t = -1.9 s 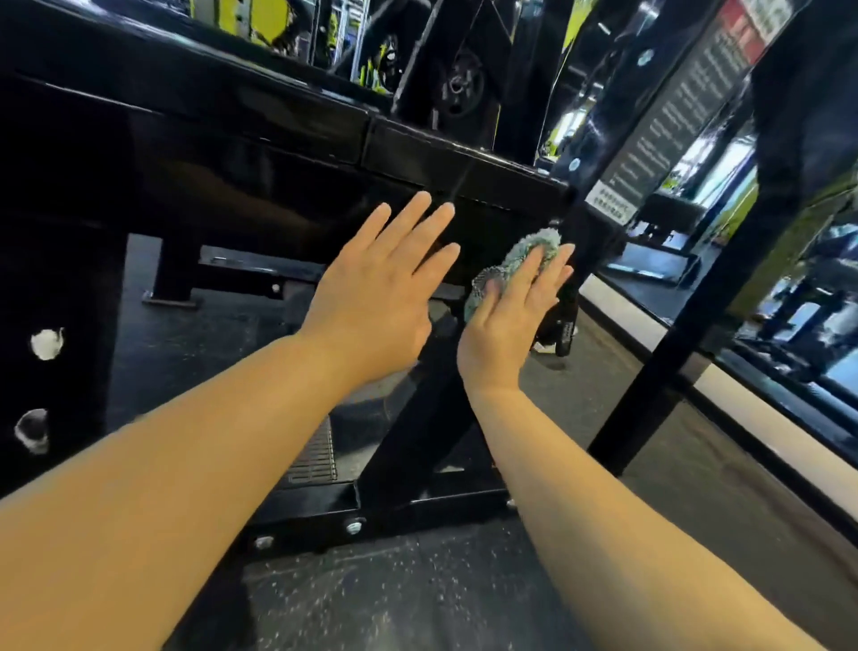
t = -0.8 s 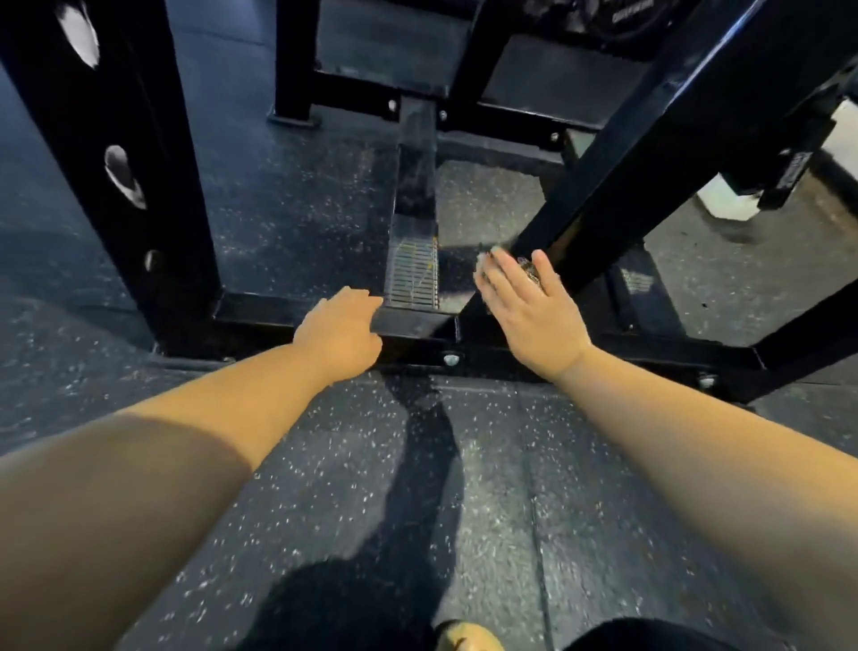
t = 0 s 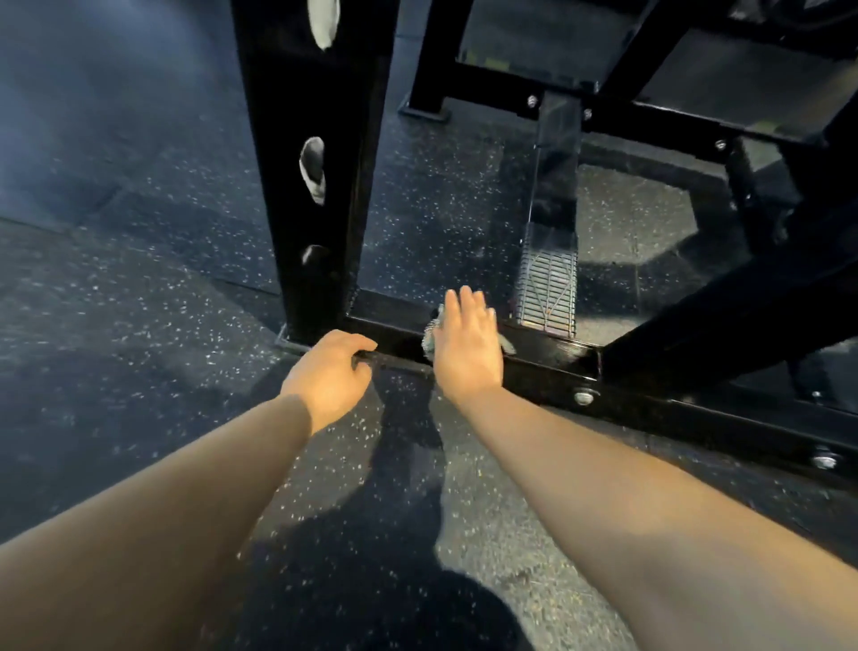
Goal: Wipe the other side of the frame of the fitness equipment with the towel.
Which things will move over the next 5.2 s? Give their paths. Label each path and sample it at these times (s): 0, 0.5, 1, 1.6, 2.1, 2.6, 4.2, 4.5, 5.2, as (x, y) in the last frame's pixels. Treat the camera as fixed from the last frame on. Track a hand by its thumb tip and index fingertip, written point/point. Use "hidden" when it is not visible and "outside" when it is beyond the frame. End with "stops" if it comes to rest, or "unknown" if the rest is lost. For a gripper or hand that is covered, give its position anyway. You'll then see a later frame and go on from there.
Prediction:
green-gray towel: (449, 336) (433, 321) (385, 266) (291, 53) outside outside (313, 234) (278, 162) (301, 116)
left hand: (362, 359)/(374, 338) (247, 284)/(260, 261) (220, 150)/(245, 148) (216, 91)/(261, 104) (237, 105)/(289, 98) (235, 91)/(292, 96) unknown
right hand: (445, 323)/(456, 280) (431, 321)/(449, 288) (393, 266)/(393, 232) (300, 130)/(236, 5) outside outside (309, 290)/(258, 254) (319, 191)/(240, 162) (348, 147)/(256, 93)

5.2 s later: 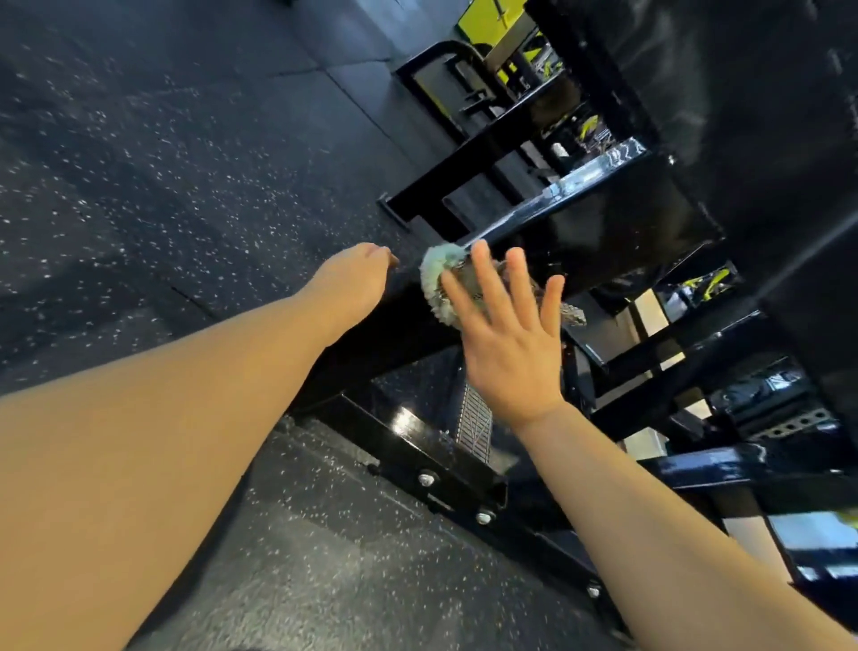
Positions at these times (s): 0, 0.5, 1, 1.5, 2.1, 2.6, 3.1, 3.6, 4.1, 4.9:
green-gray towel: (469, 283) (601, 209) (536, 251) (350, 341) (577, 237) (603, 233) (642, 226) (469, 282) (355, 302) (302, 339)
left hand: (378, 255)/(386, 262) (409, 227)/(437, 226) (415, 228)/(429, 233) (290, 281)/(289, 287) (550, 253)/(582, 199) (570, 250)/(652, 203) (635, 262)/(697, 226) (484, 300)/(494, 252) (336, 307)/(349, 284) (303, 334)/(317, 339)
right hand: (480, 313)/(458, 260) (576, 249)/(605, 183) (545, 284)/(548, 217) (379, 360)/(346, 320) (547, 287)/(554, 273) (696, 274)/(666, 239) (687, 286)/(646, 249) (527, 328)/(490, 312) (464, 348)/(440, 339) (454, 342)/(441, 325)

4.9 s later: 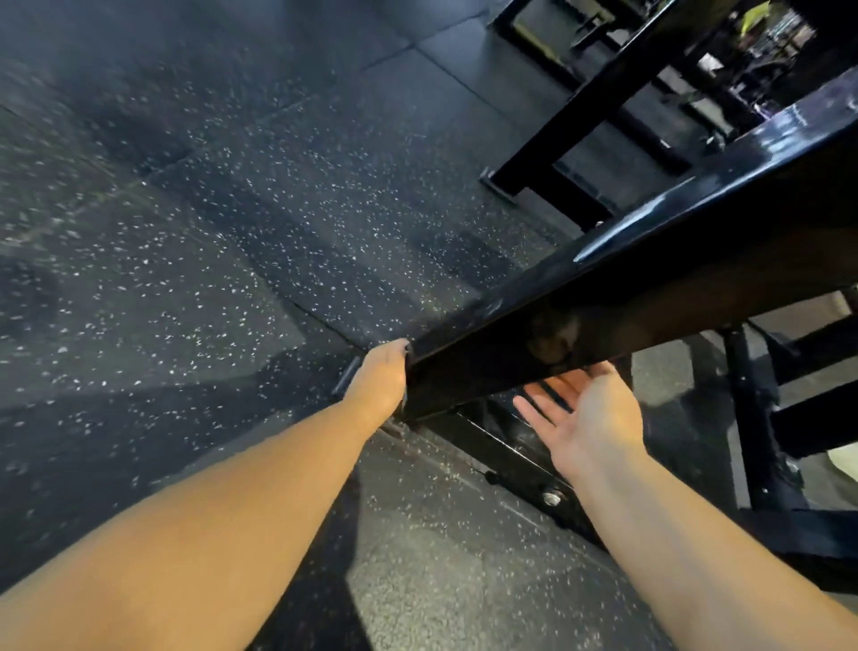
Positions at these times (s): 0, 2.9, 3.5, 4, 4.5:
green-gray towel: (405, 352) hidden hidden (500, 289) (525, 263)

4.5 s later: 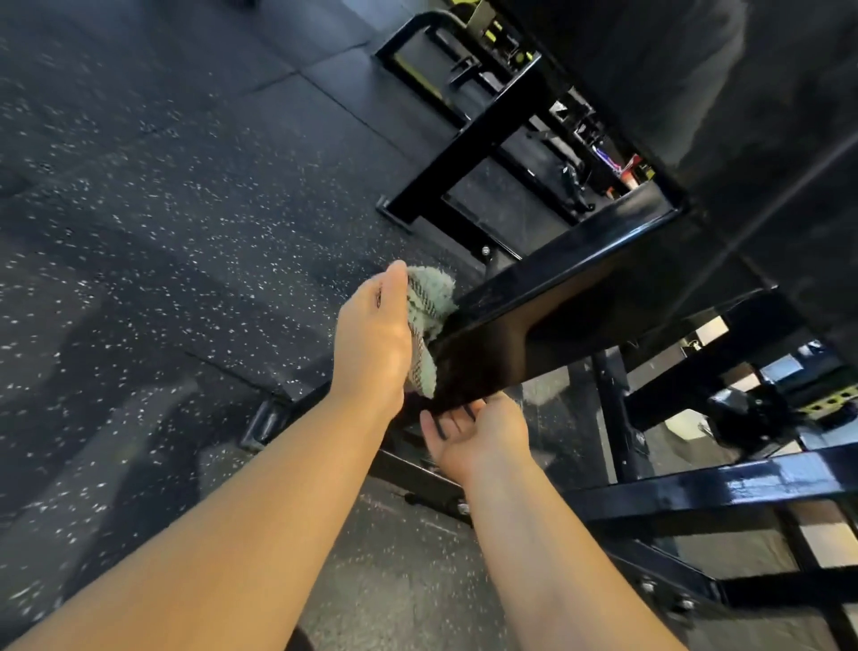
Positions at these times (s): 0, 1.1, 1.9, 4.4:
green-gray towel: (424, 319) (511, 254) (321, 373) (594, 190)
left hand: (399, 261)/(428, 290) (497, 255)/(502, 245) (317, 383)/(326, 372) (601, 159)/(619, 151)
right hand: (470, 379)/(451, 371) (475, 385)/(454, 371) (472, 398)/(450, 388) (830, 95)/outside

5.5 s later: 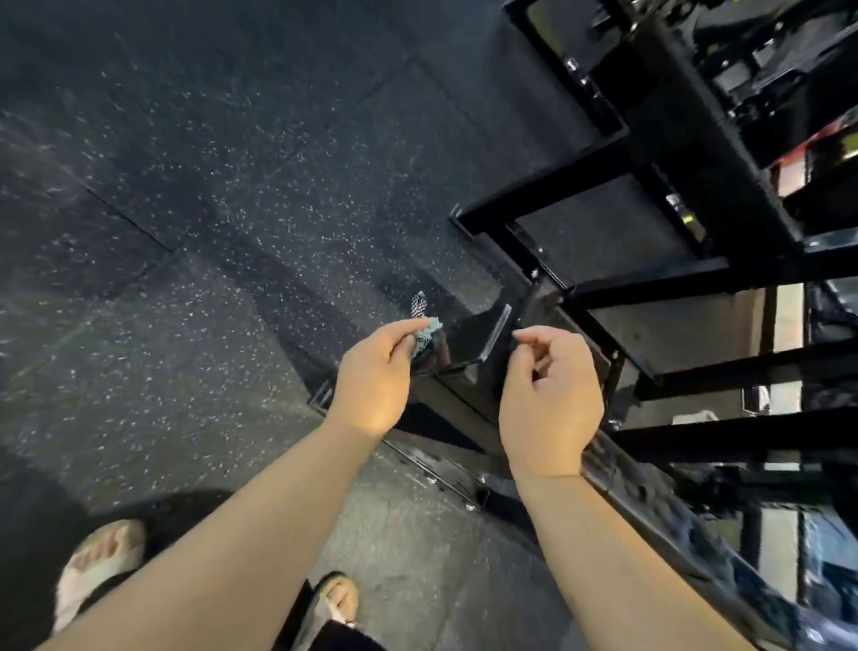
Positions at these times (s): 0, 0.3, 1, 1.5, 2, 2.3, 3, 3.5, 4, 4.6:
green-gray towel: (424, 334) (464, 310) (476, 348) (404, 380) (504, 440) (574, 496) (658, 554) (749, 631) outside outside
left hand: (407, 330)/(432, 315) (464, 330)/(491, 291) (473, 318)/(511, 292) (389, 366)/(422, 355) (496, 435)/(503, 409) (562, 489)/(590, 489) (693, 621)/(676, 586) (761, 642)/(761, 598) outside outside
right hand: (530, 345)/(518, 333) (529, 346)/(511, 335) (532, 346)/(510, 341) (521, 355)/(512, 340) (580, 545)/(582, 522) (588, 499)/(555, 466) (699, 562)/(666, 514) (780, 641)/(763, 614) outside outside

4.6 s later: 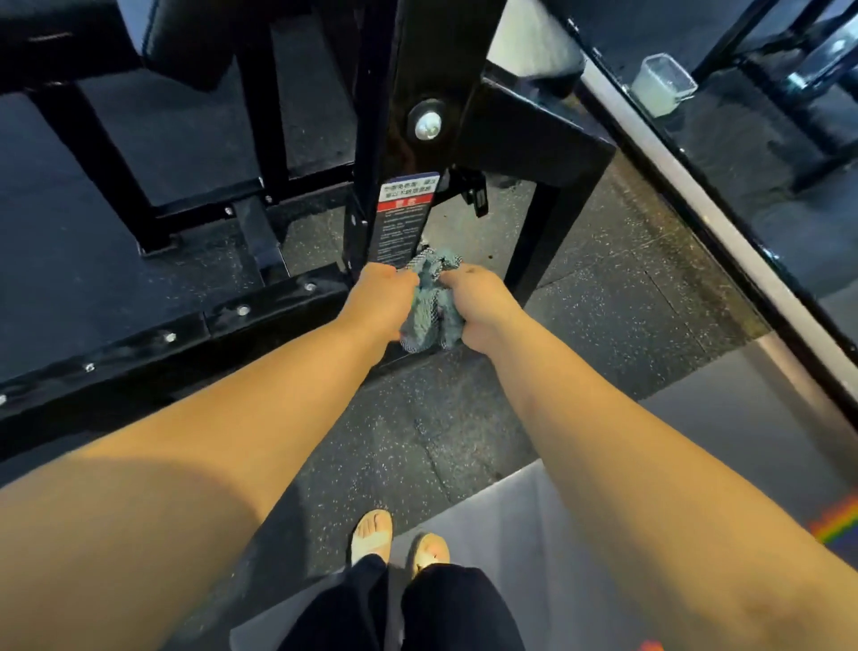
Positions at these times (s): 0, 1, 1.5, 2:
green-gray towel: (430, 302) (710, 174) (663, 73) (614, 49)
left hand: (415, 280)/(413, 272) (693, 156)/(696, 150) (647, 66)/(631, 72) (598, 50)/(601, 47)
right hand: (443, 280)/(436, 283) (698, 157)/(693, 165) (654, 56)/(655, 60) (600, 39)/(601, 48)

